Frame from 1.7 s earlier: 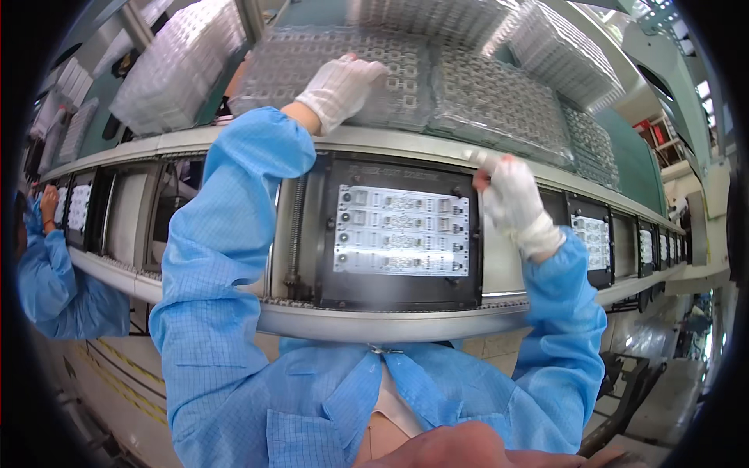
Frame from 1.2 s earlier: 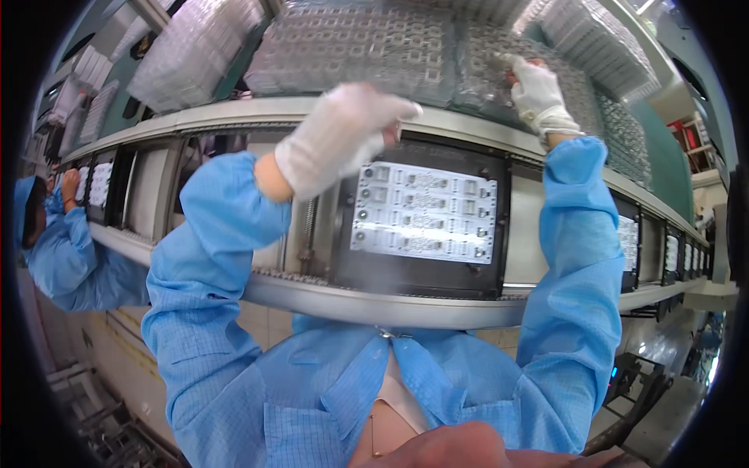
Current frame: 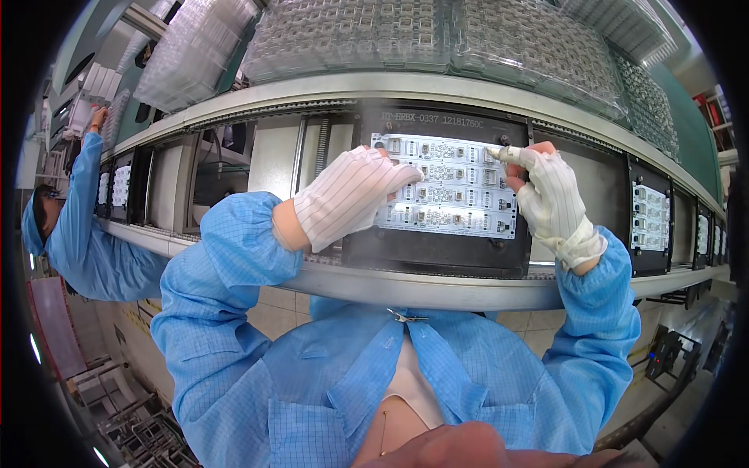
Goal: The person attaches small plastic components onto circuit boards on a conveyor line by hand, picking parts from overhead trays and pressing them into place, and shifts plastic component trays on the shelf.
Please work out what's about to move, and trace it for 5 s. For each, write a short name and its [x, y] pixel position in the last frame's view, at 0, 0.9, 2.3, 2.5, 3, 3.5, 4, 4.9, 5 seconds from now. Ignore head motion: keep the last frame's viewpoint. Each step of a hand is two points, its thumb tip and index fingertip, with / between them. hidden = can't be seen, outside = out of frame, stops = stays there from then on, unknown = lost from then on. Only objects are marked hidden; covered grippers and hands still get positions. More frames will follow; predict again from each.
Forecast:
black carrier pallet with white circuit board panel: [442, 187] [442, 187] [442, 187] [442, 187] [442, 187] [437, 188] [436, 188] [464, 186] [464, 186]
small plastic component: hidden hidden hidden [459, 18] [468, 96] [531, 130] [511, 140] hidden hidden
left hand: [390, 191]/[411, 177] [373, 174]/[387, 152] [374, 122]/[394, 101] [376, 182]/[393, 164] [375, 223]/[406, 205] [373, 218]/[402, 203] [364, 217]/[391, 203] [381, 179]/[398, 162] [382, 185]/[400, 166]
right hand: [515, 182]/[503, 154] [509, 204]/[481, 167] [485, 28]/[467, 4] [463, 20]/[447, 1] [480, 105]/[456, 74] [526, 136]/[537, 121] [516, 153]/[518, 123] [530, 231]/[494, 189] [527, 233]/[489, 194]

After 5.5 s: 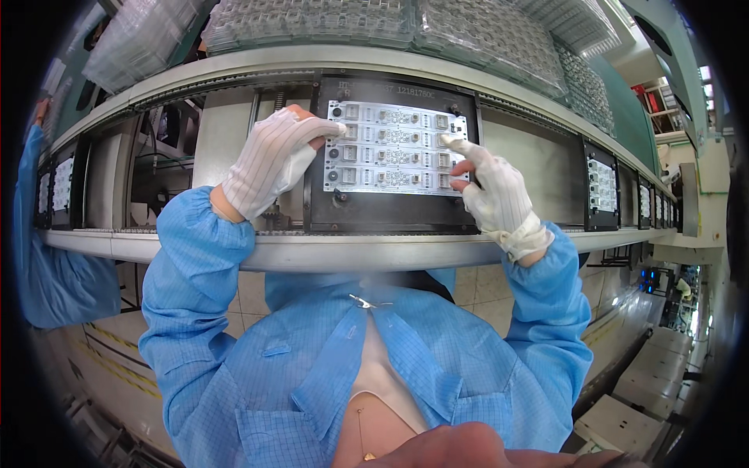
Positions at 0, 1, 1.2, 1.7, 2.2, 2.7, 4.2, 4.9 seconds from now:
black carrier pallet with white circuit board panel: [396, 149] [396, 149] [396, 149] [396, 149] [396, 149] [396, 149] [450, 151] [467, 154]
left hand: [320, 142]/[337, 130] [361, 130]/[382, 115] [363, 134]/[384, 120] [373, 156]/[400, 144] [393, 178]/[409, 163] [385, 174]/[406, 161] [367, 138]/[381, 121] [362, 133]/[379, 117]
right hand: [463, 186]/[444, 147] [455, 137]/[436, 113] [442, 138]/[425, 117] [454, 158]/[435, 136] [470, 181]/[447, 157] [482, 177]/[467, 155] [480, 117]/[460, 72] [435, 76]/[401, 41]

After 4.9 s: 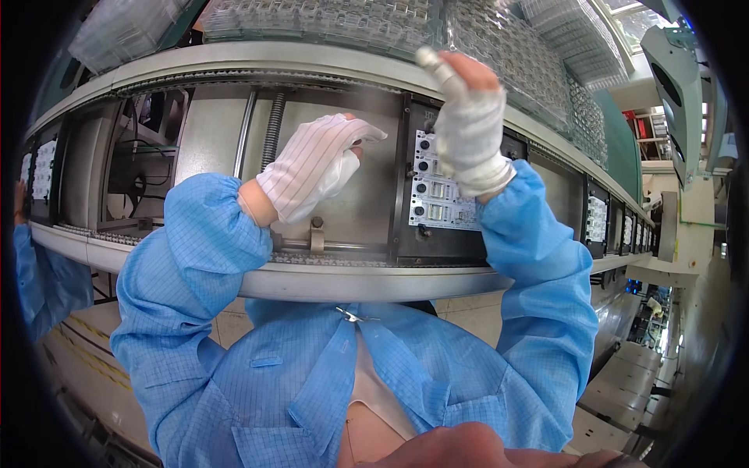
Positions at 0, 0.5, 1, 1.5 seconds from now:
left hand: [356, 153]/[376, 137] [365, 165]/[382, 148] [406, 181]/[403, 164] [382, 169]/[398, 159]
right hand: [441, 100]/[412, 59] [436, 81]/[403, 46] [538, 170]/[550, 138] [516, 191]/[523, 171]

